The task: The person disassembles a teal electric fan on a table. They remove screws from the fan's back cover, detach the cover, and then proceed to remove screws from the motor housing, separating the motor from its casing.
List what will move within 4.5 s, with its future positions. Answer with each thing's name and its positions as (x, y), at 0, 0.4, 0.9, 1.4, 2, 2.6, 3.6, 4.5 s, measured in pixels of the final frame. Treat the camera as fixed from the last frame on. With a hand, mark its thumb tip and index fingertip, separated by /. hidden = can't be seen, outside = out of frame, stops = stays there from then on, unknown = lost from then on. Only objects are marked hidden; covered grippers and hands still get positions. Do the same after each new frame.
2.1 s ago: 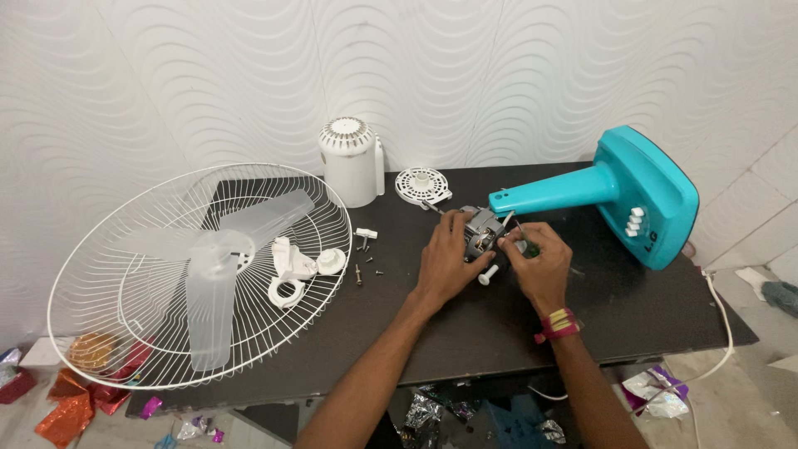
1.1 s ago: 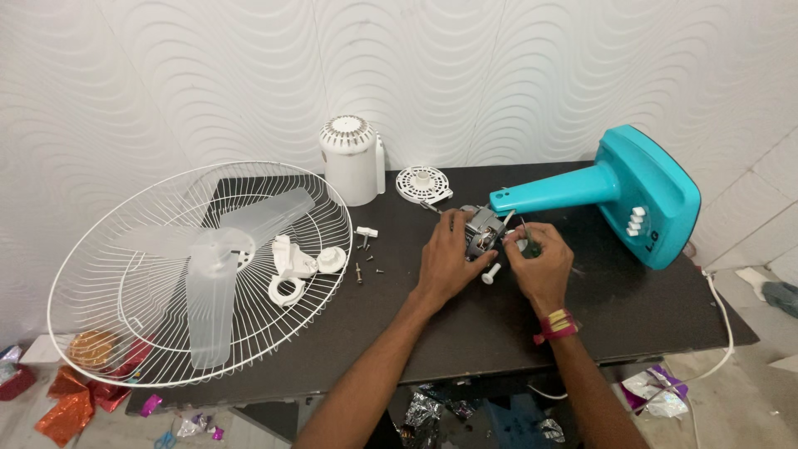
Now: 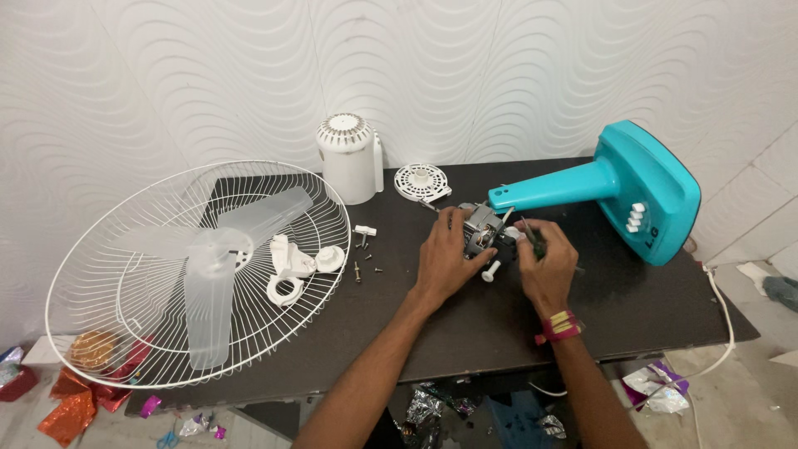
grey metal fan motor: (480, 229) (479, 231) (474, 228) (463, 219) stops
left hand: (494, 251)/(467, 212) (490, 252)/(466, 214) (486, 247)/(461, 207) (474, 238)/(447, 199) stops
right hand: (524, 236)/(523, 225) (540, 242)/(544, 227) (549, 224)/(543, 227) (539, 234)/(533, 229) (537, 232)/(532, 231) (531, 228)/(528, 237) (531, 233)/(536, 236) (536, 228)/(536, 244)

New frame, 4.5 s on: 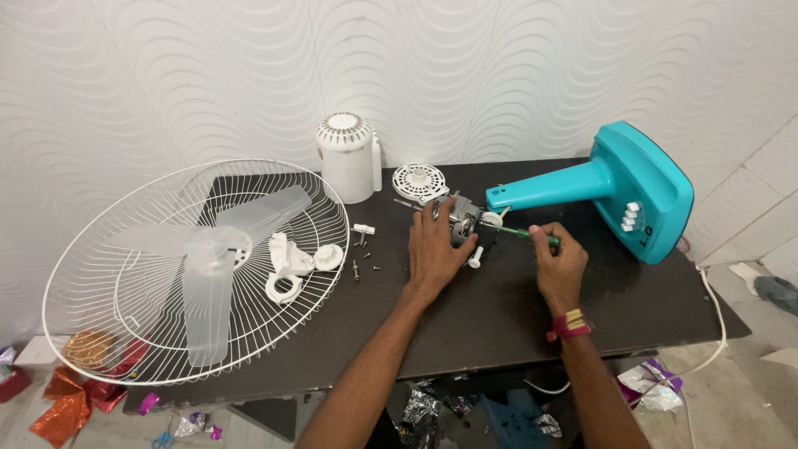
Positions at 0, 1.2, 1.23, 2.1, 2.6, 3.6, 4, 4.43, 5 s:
green-handled screwdriver: (517, 233) (517, 232) (517, 232) (517, 235) (518, 237) (502, 263) (480, 280) (496, 263) (517, 235)
right hand: (534, 228)/(535, 244) (536, 235)/(536, 235) (536, 233)/(536, 237) (528, 228)/(531, 235) (530, 228)/(529, 247) (510, 249)/(516, 225) (476, 267)/(506, 244) (495, 276)/(503, 256) (529, 243)/(519, 233)

